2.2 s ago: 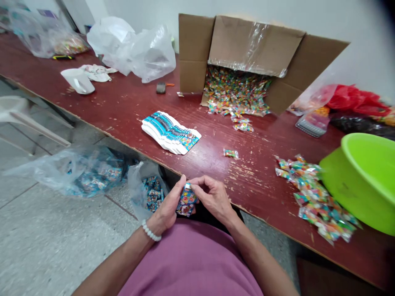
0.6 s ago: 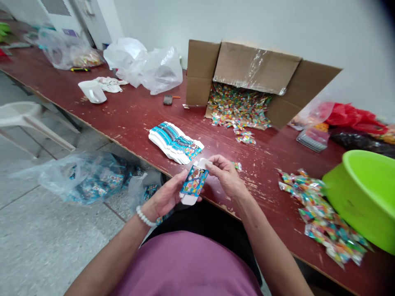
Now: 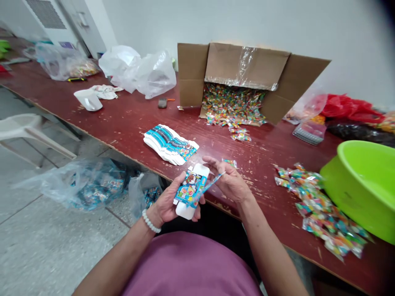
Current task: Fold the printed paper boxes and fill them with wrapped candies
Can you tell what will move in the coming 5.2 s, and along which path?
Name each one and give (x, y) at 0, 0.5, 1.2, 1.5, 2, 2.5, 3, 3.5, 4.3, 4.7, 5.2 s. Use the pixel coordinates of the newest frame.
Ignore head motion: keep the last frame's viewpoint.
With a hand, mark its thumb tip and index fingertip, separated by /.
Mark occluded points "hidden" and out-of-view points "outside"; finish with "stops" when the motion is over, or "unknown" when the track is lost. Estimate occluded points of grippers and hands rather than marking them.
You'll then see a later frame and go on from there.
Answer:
blue printed paper box: (191, 190) (173, 183) (169, 188) (168, 188) (176, 192) (176, 211) (179, 208) (185, 199) (181, 213) (181, 214) (183, 216)
blue printed paper box: hidden hidden (187, 184) (202, 170) stops
blue printed paper box: (210, 184) (200, 175) (196, 181) (196, 181) hidden hidden hidden hidden hidden hidden hidden
left hand: (187, 172)/(203, 188) (171, 173)/(181, 184) (169, 173)/(183, 182) (165, 176)/(177, 181) (171, 185)/(186, 185) (179, 194)/(191, 202) (186, 196)/(191, 196) (189, 197)/(178, 177) (185, 196)/(182, 182) (182, 189)/(195, 191) (186, 192)/(195, 189)
right hand: (220, 174)/(220, 177) (193, 169)/(194, 161) (196, 174)/(200, 174) (200, 162)/(202, 157) (179, 187)/(185, 169) (186, 195)/(192, 196) (185, 198)/(193, 192) (192, 186)/(197, 175) (190, 193)/(192, 195) (187, 195)/(189, 197) (190, 199)/(191, 204)

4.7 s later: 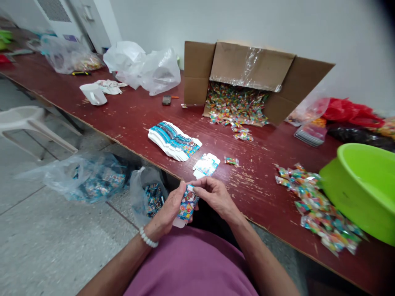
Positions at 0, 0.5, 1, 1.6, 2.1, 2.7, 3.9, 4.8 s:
blue printed paper box: (186, 205) (188, 207) (182, 214) (178, 196) (182, 198) (183, 202) hidden hidden
colorful wrapped candy: (231, 161) (231, 161) (232, 160) (195, 185) hidden hidden hidden hidden
left hand: (187, 182)/(198, 186) (191, 185)/(198, 184) (184, 200)/(182, 198) (182, 198)/(183, 194) (182, 181)/(191, 189) (183, 178)/(194, 189) (164, 183)/(160, 175) (202, 173)/(199, 167)
right hand: (192, 188)/(193, 190) (195, 191)/(195, 196) (230, 160)/(233, 158) (200, 182)/(198, 179) (198, 183)/(198, 174) (193, 192)/(190, 195) unknown

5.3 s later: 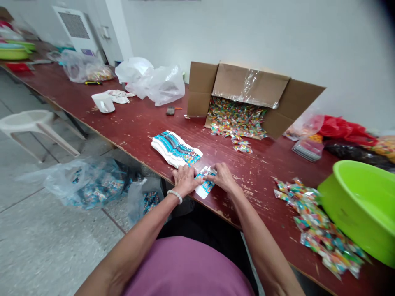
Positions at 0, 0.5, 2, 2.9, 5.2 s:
blue printed paper box: (206, 178) (205, 173) (199, 193) (199, 205) (177, 194)
small bunch of wrapped candies: (242, 146) (242, 146) (242, 146) (242, 146) (230, 157)
left hand: (203, 180)/(197, 177) (203, 171)/(194, 173) (213, 196)/(210, 195) (202, 191)/(196, 182) (177, 202)/(178, 196)
right hand: (206, 176)/(211, 169) (214, 159)/(212, 160) (203, 186)/(201, 184) (204, 186)/(205, 184) (224, 157)/(224, 155)

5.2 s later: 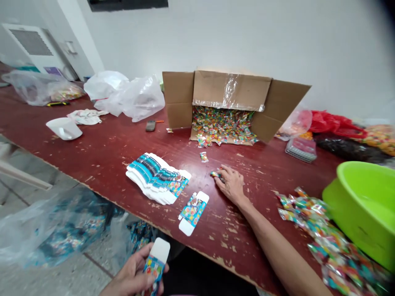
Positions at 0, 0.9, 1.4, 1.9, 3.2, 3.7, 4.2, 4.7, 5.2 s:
blue printed paper box: (154, 267) (175, 291) (175, 287) (175, 293) hidden hidden hidden hidden hidden
blue printed paper box: (193, 212) (193, 212) (193, 212) (193, 212) (195, 214) (181, 245) outside (179, 282) outside
small bunch of wrapped candies: (223, 176) (232, 200) stops
colorful wrapped candy: (215, 174) (184, 263) hidden hidden hidden hidden hidden hidden hidden
left hand: (158, 273)/(164, 250) (190, 286)/(195, 259) (175, 251)/(193, 257) (178, 264)/(188, 252) (128, 244)/(132, 232) (173, 245)/(176, 226) outside (189, 289)/(184, 258) (178, 279)/(175, 259)
right hand: (216, 177)/(216, 173) (198, 266)/(183, 255) (184, 264)/(187, 255) (179, 272)/(182, 256) (196, 214)/(205, 199) (194, 223)/(198, 216) (181, 266)/(178, 245) (184, 264)/(185, 253) (187, 265)/(192, 263)

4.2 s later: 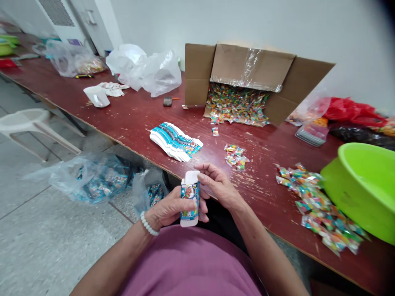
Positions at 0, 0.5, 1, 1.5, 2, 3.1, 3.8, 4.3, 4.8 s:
blue printed paper box: (189, 198) (195, 187) (192, 197) (190, 204) (191, 199) (169, 221) (192, 200) (190, 200) (188, 204)
colorful wrapped candy: hidden hidden hidden hidden hidden (238, 166) (205, 189) hidden hidden
left hand: (198, 203)/(204, 198) (202, 192)/(198, 183) (195, 187)/(191, 182) (192, 180)/(197, 183) (187, 175)/(202, 182) (173, 220)/(171, 217) (197, 205)/(202, 195) (193, 185)/(201, 192) (188, 179)/(200, 183)
right hand: (199, 175)/(195, 171) (199, 179)/(199, 179) (201, 181)/(203, 185) (199, 185)/(198, 187) (196, 185)/(198, 189) (241, 165)/(242, 167) (212, 185)/(207, 188) (210, 184)/(210, 178) (197, 193)/(194, 196)

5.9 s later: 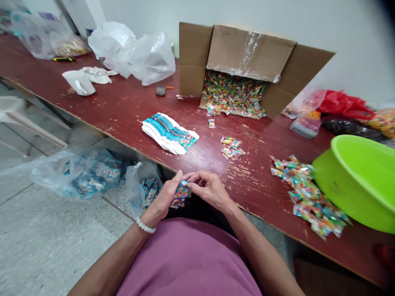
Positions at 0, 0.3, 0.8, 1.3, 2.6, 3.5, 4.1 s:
left hand: (184, 171)/(194, 177) (186, 175)/(193, 183) (181, 173)/(190, 188) (177, 172)/(186, 183) (135, 167)/(142, 166) (188, 147)/(183, 138) (190, 144)/(186, 148)
right hand: (187, 185)/(189, 188) (188, 187)/(187, 191) (189, 186)/(182, 184) (181, 188)/(180, 183) (188, 186)/(191, 172) (190, 184)/(186, 180) (203, 162)/(207, 153)

